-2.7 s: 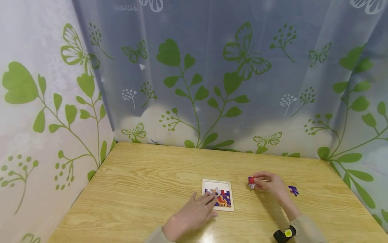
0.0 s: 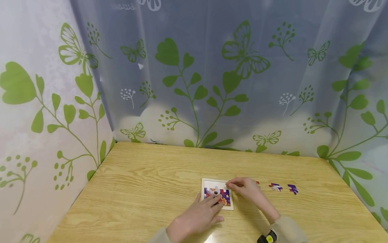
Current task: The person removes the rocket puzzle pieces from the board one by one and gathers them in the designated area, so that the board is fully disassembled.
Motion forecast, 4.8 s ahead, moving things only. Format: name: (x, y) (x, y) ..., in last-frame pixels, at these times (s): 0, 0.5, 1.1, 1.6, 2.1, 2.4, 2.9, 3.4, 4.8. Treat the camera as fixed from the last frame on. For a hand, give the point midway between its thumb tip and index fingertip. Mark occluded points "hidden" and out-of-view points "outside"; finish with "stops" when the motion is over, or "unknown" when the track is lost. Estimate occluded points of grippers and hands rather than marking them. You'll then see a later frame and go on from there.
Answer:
purple and red edge puzzle piece: (225, 192) (225, 192) (225, 192) (225, 192) (225, 192) (226, 190) (230, 187) (245, 188) (293, 199)
right hand: (226, 181) (224, 183) (223, 184) (224, 186) (224, 186) (225, 184) (229, 180) (242, 181) (289, 189)

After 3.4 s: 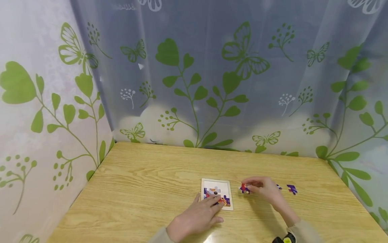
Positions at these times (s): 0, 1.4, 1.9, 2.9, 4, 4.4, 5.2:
purple and red edge puzzle piece: (244, 188) (293, 199) (296, 201) stops
right hand: (242, 181) (288, 190) (290, 193) (277, 180) (233, 176) (220, 178) (216, 180)

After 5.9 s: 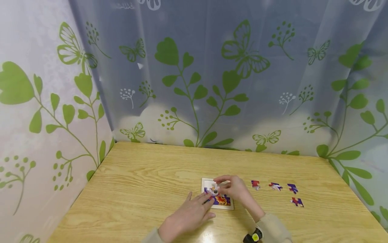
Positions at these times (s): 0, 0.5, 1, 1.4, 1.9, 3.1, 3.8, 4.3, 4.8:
white puzzle piece with rocket window: (215, 189) (217, 187) (222, 184) (233, 186) (254, 191) (279, 197) stops
right hand: (215, 183) (217, 180) (220, 175) (230, 177) (251, 180) (274, 188) (274, 178) (259, 172) (242, 167)

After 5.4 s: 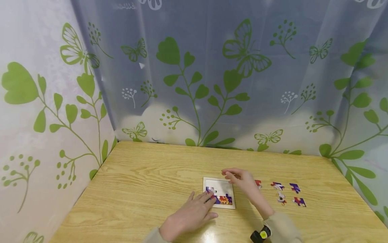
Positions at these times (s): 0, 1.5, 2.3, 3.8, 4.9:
purple and white edge puzzle piece: (210, 190) (210, 190) (211, 190) (236, 183) (260, 193)
right hand: (223, 169) (212, 179) (211, 184) (235, 177) (258, 188)

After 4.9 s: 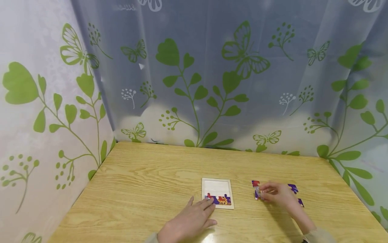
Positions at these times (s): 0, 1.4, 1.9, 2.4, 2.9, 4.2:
right hand: (256, 189) (245, 178) (231, 181) (224, 186) (223, 187) (225, 191)

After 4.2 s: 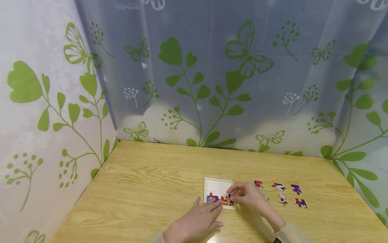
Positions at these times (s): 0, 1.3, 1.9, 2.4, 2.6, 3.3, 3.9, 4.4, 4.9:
orange and purple corner puzzle piece: (228, 200) (255, 194) (280, 200) (299, 207) (304, 212) (306, 218) stops
right hand: (227, 191) (251, 183) (277, 191) (295, 197) (299, 201) (299, 204) (289, 191) (272, 185) (253, 178)

